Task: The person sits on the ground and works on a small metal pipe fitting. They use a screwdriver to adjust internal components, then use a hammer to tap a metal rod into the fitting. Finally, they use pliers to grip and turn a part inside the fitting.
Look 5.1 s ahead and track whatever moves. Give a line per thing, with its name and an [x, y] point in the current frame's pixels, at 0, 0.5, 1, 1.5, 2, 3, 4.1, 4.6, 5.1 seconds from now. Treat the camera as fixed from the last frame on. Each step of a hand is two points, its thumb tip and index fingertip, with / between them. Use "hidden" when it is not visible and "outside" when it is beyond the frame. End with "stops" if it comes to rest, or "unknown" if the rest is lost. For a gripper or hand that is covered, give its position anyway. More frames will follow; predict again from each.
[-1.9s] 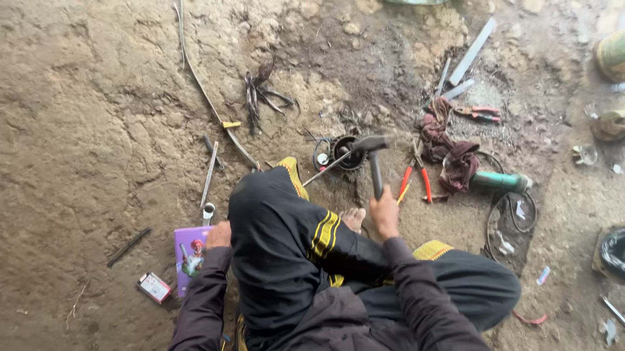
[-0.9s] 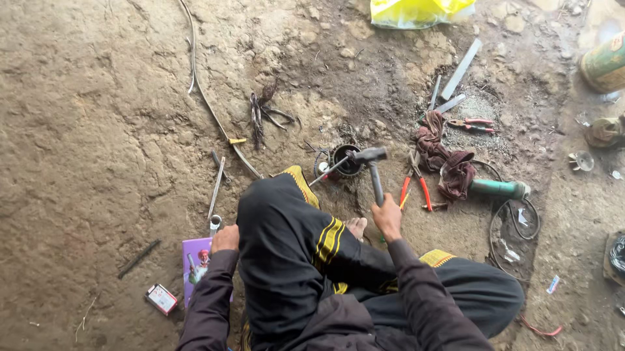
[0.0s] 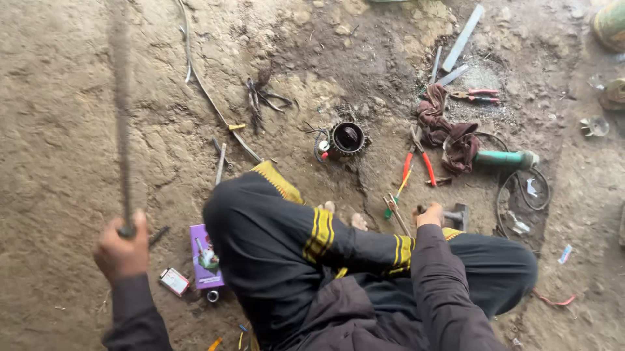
steel hammer with dark handle: [444, 214] [431, 205] stops
long green-handled screwdriver: [123, 137] [438, 125] [462, 163] [453, 161] stops
large cutting pliers with orange-red handles: [418, 153] [418, 153] [418, 153] [418, 153] [421, 158] [355, 179] [346, 172] [345, 169] [346, 165]
left hand: [146, 215]/[136, 235] [379, 197]/[370, 179] [345, 296]/[333, 297] [358, 197]/[349, 189] [354, 168]/[332, 125] [349, 181]/[351, 187] [344, 181]/[349, 174] [334, 177]/[333, 175] [337, 171]/[338, 178]
right hand: [435, 196]/[432, 200] [383, 158]/[371, 161] [459, 185]/[465, 193] [408, 193]/[417, 192] [420, 158]/[426, 154] [356, 170]/[347, 180] [349, 164]/[341, 176] [352, 162]/[345, 174] [341, 173]/[335, 176]

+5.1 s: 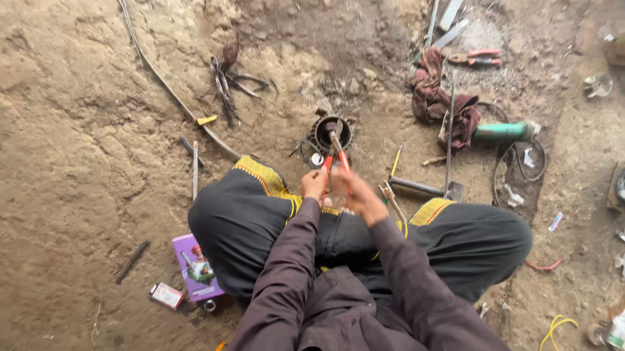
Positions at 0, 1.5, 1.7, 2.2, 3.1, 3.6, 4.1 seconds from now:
left hand: [327, 160]/[329, 167] [348, 168]/[341, 173] [346, 159]/[342, 170] [338, 152]/[345, 167] [335, 154]/[341, 159] [339, 156]/[304, 158] [344, 162]/[310, 160]
right hand: [332, 167]/[325, 170] [329, 170]/[319, 177] [329, 169]/[319, 176] [328, 175]/[322, 176] [333, 166]/[328, 161] [331, 156]/[320, 158] [321, 160]/[309, 164]

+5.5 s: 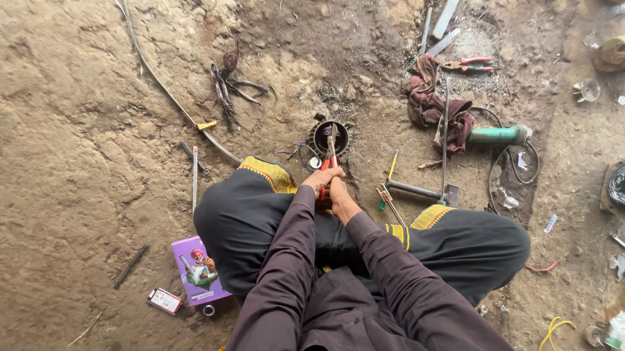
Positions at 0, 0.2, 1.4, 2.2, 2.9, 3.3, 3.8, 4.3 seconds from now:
large cutting pliers with orange-red handles: [331, 156] [331, 157] [332, 157] [346, 172] [339, 163] [331, 153] stops
left hand: [347, 170]/[344, 177] [346, 172]/[344, 177] [322, 151]/[329, 165] [349, 173]/[350, 179] [329, 173]/[328, 177] [319, 171]/[320, 163] [321, 165]/[320, 159] [318, 167]/[320, 164]
right hand: [330, 172]/[317, 178] [328, 172]/[315, 176] [325, 172]/[324, 174] [357, 179]/[358, 174] [352, 169]/[344, 178] [346, 161]/[336, 169] [347, 153]/[337, 162] [325, 165]/[315, 169]

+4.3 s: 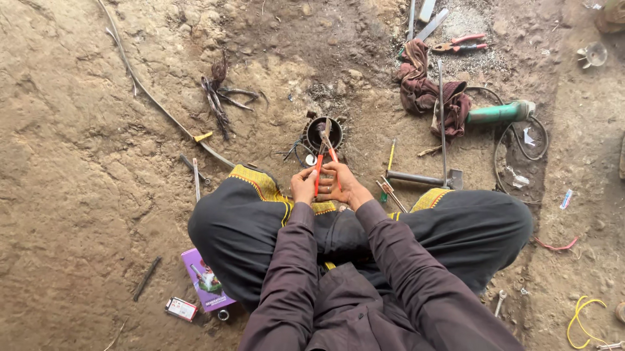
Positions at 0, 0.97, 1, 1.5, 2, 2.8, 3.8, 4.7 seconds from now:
left hand: [316, 165]/[318, 162] [323, 155]/[323, 163] [324, 155]/[325, 163] [336, 151]/[346, 162] [338, 157]/[344, 173] [336, 159]/[342, 166] [336, 148]/[351, 155] [326, 152]/[340, 170]
right hand: [322, 163]/[313, 168] [318, 158]/[311, 170] [320, 158]/[313, 170] [333, 167]/[349, 165] [341, 166]/[356, 161] [339, 161]/[345, 165] [334, 143]/[335, 160] [336, 144]/[338, 159]

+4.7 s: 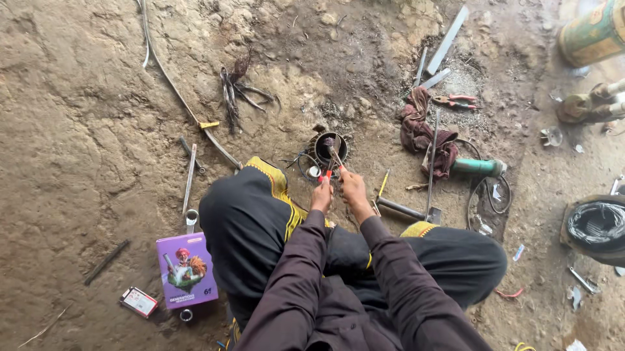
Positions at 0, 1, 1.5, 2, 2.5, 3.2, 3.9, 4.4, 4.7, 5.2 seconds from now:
large cutting pliers with orange-red handles: [334, 165] [336, 162] [333, 164] [328, 165] [331, 165] [330, 169] [323, 183] [331, 172] stops
left hand: [327, 167]/[336, 187] [333, 168]/[330, 179] [328, 171]/[316, 174] [339, 175]/[326, 181] [337, 166]/[338, 179] [338, 177]/[322, 186] [332, 123]/[328, 135] [315, 129]/[309, 127] [324, 170]/[335, 180] [330, 165]/[334, 187]
right hand: [340, 161]/[337, 176] [331, 175]/[321, 182] [327, 175]/[317, 180] [327, 169]/[309, 172] [327, 174]/[317, 184] [328, 182]/[320, 185] [313, 198]/[318, 201] [328, 188]/[332, 187] [325, 186]/[324, 182] [335, 178]/[333, 188]

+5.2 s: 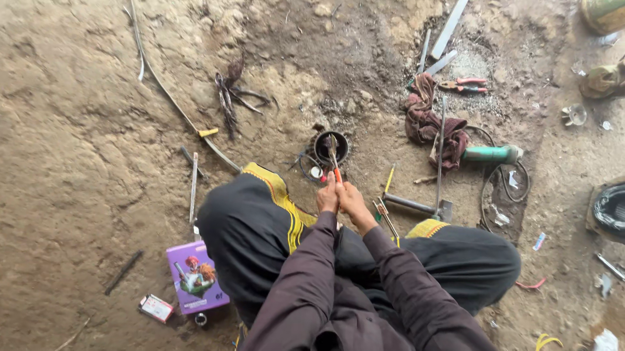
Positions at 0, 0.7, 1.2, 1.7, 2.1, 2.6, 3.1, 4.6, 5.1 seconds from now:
left hand: [332, 164]/[338, 186] [328, 162]/[331, 184] [328, 162]/[334, 182] [322, 158]/[343, 177] [339, 171]/[315, 179] [342, 188]/[315, 179] [330, 162]/[335, 177] [323, 169]/[325, 176] [338, 168]/[336, 183]
right hand: [338, 177]/[336, 187] [350, 170]/[346, 184] [349, 163]/[344, 175] [327, 180]/[319, 181] [329, 172]/[318, 180] [314, 174]/[311, 180] [323, 170]/[327, 172] [322, 173]/[312, 177] [326, 172]/[313, 180]

